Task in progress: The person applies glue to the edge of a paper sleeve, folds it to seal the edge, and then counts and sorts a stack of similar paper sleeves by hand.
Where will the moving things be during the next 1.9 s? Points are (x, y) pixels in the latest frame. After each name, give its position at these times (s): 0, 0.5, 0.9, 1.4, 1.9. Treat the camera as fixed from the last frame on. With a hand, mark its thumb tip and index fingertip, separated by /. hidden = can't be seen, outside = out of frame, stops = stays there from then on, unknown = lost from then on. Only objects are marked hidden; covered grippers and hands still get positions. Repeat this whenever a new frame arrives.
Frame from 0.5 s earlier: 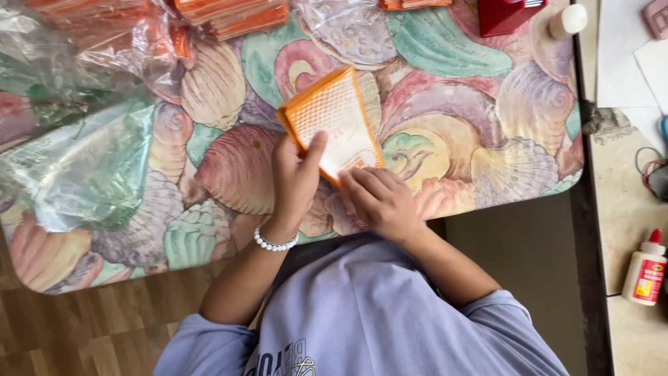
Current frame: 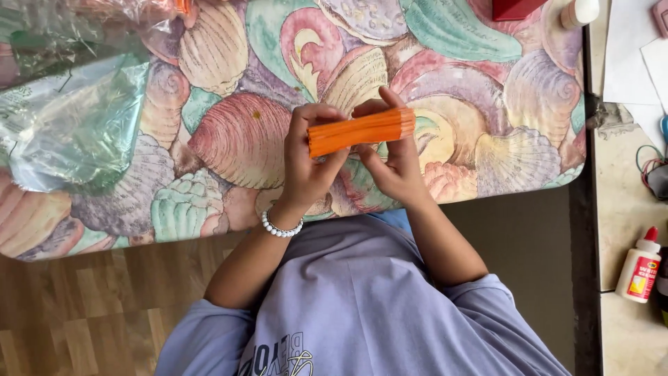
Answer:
stack of orange and white paper sleeves: (360, 131) (334, 144) (319, 143) (314, 156) (315, 162)
orange and white paper sleeve: hidden hidden (384, 120) (381, 102) (381, 102)
left hand: (348, 137)/(337, 116) (330, 144)/(320, 124) (317, 147)/(309, 128) (314, 162)/(308, 146) (308, 169)/(306, 154)
right hand: (364, 142)/(387, 87) (371, 151)/(365, 136) (386, 107)/(398, 94) (360, 150)/(372, 126) (381, 139)/(392, 120)

